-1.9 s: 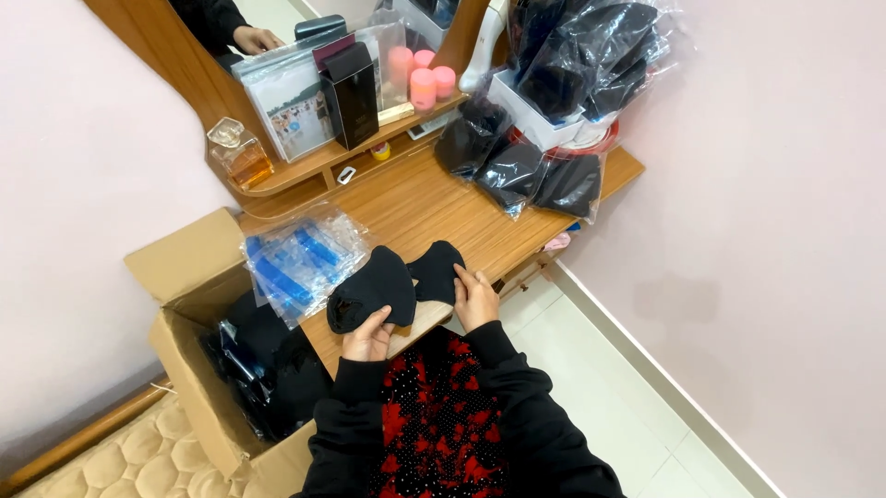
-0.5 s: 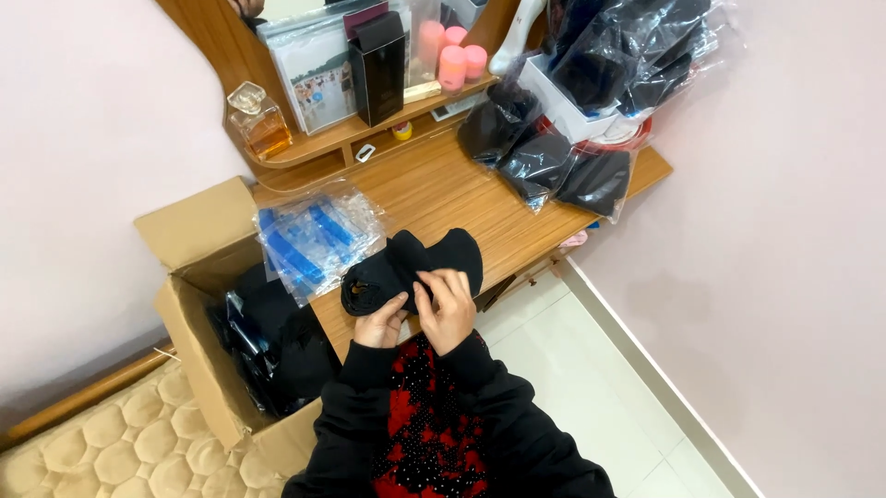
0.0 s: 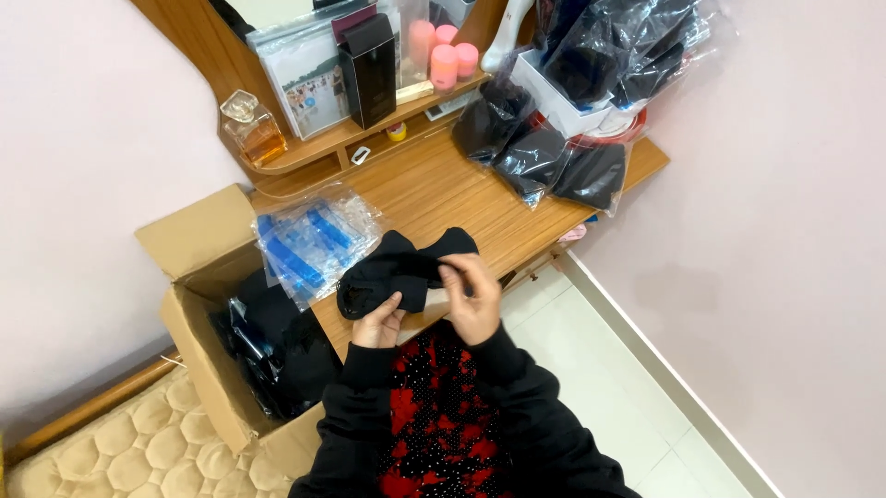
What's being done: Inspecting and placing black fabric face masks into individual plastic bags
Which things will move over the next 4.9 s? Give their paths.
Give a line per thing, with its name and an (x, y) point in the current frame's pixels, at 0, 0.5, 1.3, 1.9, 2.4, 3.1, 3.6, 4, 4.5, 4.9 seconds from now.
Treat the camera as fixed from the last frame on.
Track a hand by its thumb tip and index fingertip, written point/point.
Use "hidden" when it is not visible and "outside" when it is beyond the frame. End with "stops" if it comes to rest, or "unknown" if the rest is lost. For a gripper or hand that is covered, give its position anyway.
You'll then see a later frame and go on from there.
black fabric face mask: (413, 264) (449, 258) (449, 255) (453, 256) (453, 256) (453, 256) (453, 256) (453, 256) hidden hidden
black fabric face mask: hidden (382, 268) (390, 267) (392, 268) (395, 268) (395, 266) (410, 258) (413, 257) (447, 238) (452, 253)
left hand: (402, 296)/(392, 283) (390, 290)/(378, 275) (397, 296)/(386, 281) (398, 293)/(389, 278) (400, 293)/(392, 284) (401, 291)/(394, 282) (406, 287)/(393, 280) (407, 286)/(395, 281) (388, 289)/(377, 272) (389, 288)/(378, 272)
right hand: (443, 264)/(438, 257) (471, 263)/(475, 254) (464, 267)/(473, 247) (464, 267)/(463, 255) (467, 269)/(464, 253) (420, 289)/(428, 252) (418, 286)/(417, 280) (430, 283)/(427, 277) (468, 257)/(469, 253) (469, 267)/(478, 255)

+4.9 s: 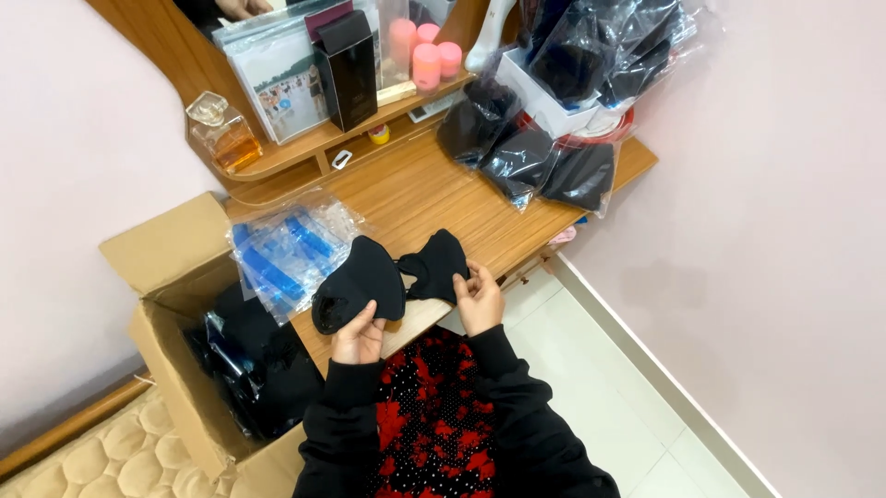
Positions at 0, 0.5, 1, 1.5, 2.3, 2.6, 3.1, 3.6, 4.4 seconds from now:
black fabric face mask: (367, 279) (372, 279) (374, 280) (375, 279) (379, 280) (377, 281) (389, 274) (396, 271) (438, 264)
left hand: (373, 302)/(362, 285) (377, 302)/(367, 286) (380, 304)/(370, 289) (380, 301)/(370, 288) (387, 303)/(373, 292) (390, 305)/(378, 294) (391, 307)/(375, 296) (391, 303)/(377, 294) (370, 303)/(363, 290)
right hand: (457, 277)/(466, 264) (455, 279)/(454, 266) (455, 279)/(450, 266) (455, 279)/(450, 266) (451, 275)/(443, 258) (417, 273)/(412, 254) (400, 294)/(402, 283) (410, 294)/(405, 284) (460, 273)/(465, 266)

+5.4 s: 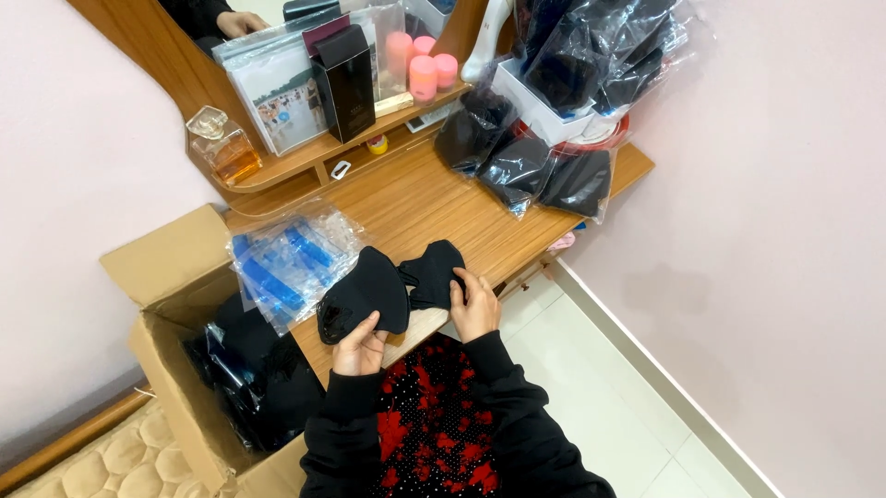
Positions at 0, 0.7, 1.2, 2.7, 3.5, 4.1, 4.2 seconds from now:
black fabric face mask: (372, 290) (377, 288) (379, 289) (394, 277) (439, 272) stops
right hand: (454, 283)/(453, 271) (453, 284)/(451, 270) (456, 286)/(452, 271) (415, 304)/(412, 298) (458, 286)/(470, 267) (455, 287)/(456, 271) (454, 287)/(454, 272)

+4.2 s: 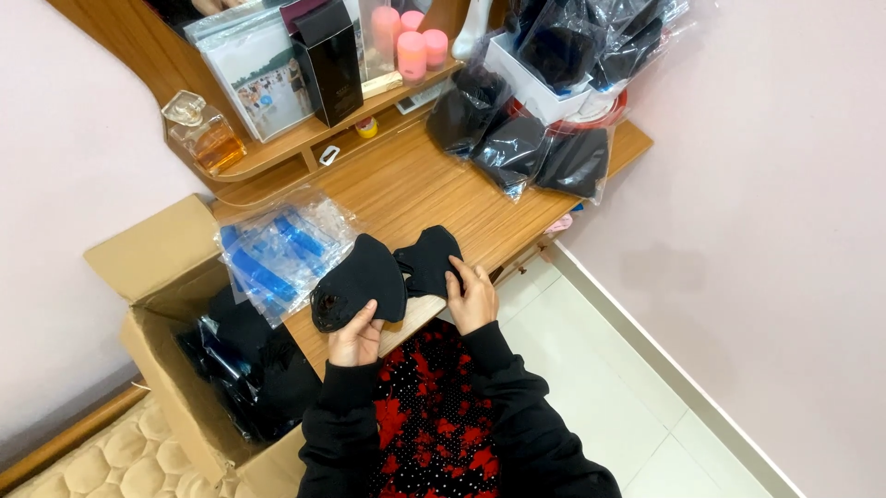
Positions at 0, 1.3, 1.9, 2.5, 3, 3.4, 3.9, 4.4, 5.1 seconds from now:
black fabric face mask: (367, 278) (365, 279) (375, 272) (380, 266) (433, 257) (433, 255) (428, 259) (436, 255) (436, 255)
right hand: (448, 274)/(448, 258) (417, 272)/(416, 255) (392, 290)/(391, 279) (420, 279)/(414, 271) (455, 268)/(457, 262) (453, 271)/(464, 251) (451, 273)/(454, 254) (453, 273)/(455, 256) (401, 270)/(402, 246)

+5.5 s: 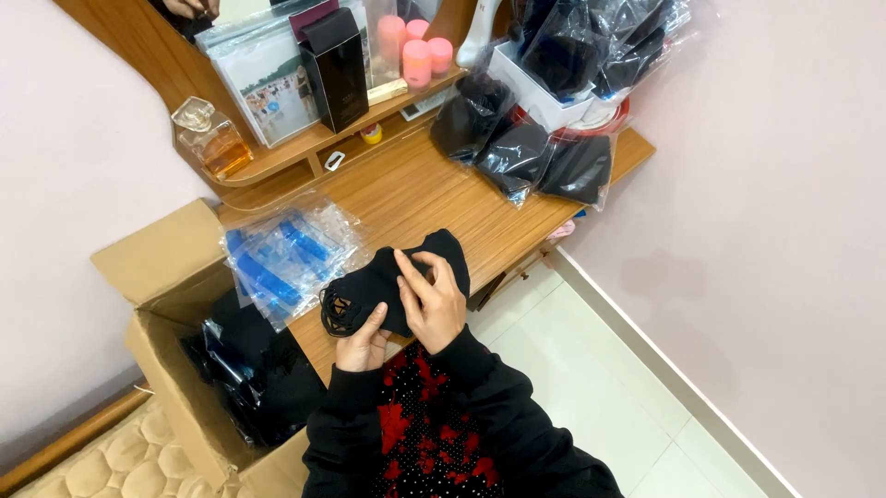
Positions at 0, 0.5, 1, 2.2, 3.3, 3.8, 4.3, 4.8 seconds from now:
black fabric face mask: (379, 286) (388, 275) (431, 259) (435, 264) (442, 256) (442, 256) hidden hidden
black fabric face mask: hidden hidden (360, 284) (384, 284) (378, 287) (386, 275) (413, 262) (437, 264)
left hand: (385, 302)/(371, 286) (383, 302)/(370, 287) (360, 300)/(355, 287) (380, 298)/(368, 288) (390, 306)/(372, 286) (386, 306)/(365, 287) (373, 303)/(359, 288) (369, 304)/(357, 292)
right hand: (404, 278)/(396, 250) (403, 296)/(395, 286) (455, 263)/(452, 261) (452, 270)/(452, 260) (404, 272)/(399, 246) (400, 306)/(392, 294) (455, 268)/(453, 258) (458, 272)/(467, 254)

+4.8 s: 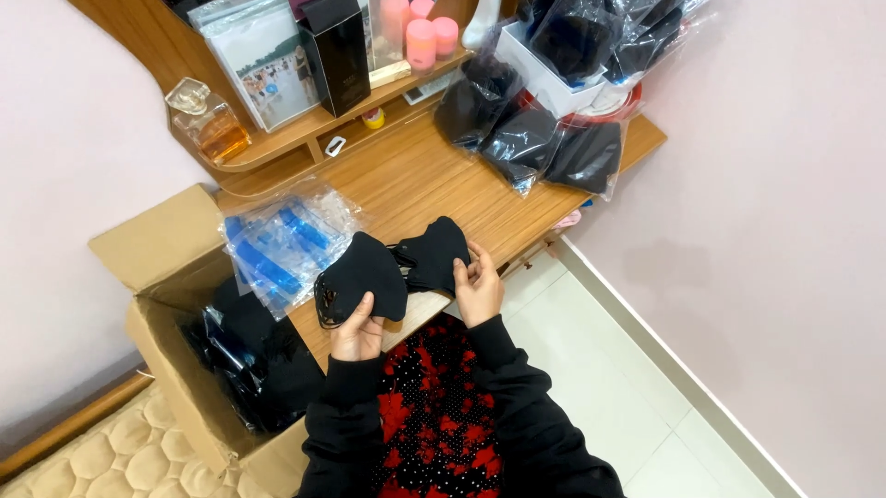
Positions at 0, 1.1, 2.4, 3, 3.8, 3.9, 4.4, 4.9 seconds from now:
black fabric face mask: (370, 275) (376, 278) (374, 282) (384, 270) (429, 258) (429, 258) (429, 258) (436, 251)
left hand: (368, 293)/(356, 281) (377, 293)/(360, 279) (388, 293)/(370, 277) (385, 295)/(370, 278) (368, 293)/(351, 280) (369, 293)/(352, 281) stops
right hand: (459, 262)/(469, 244) (456, 265)/(452, 254) (403, 273)/(400, 244) (399, 292)/(392, 285) (456, 261)/(461, 254) stops

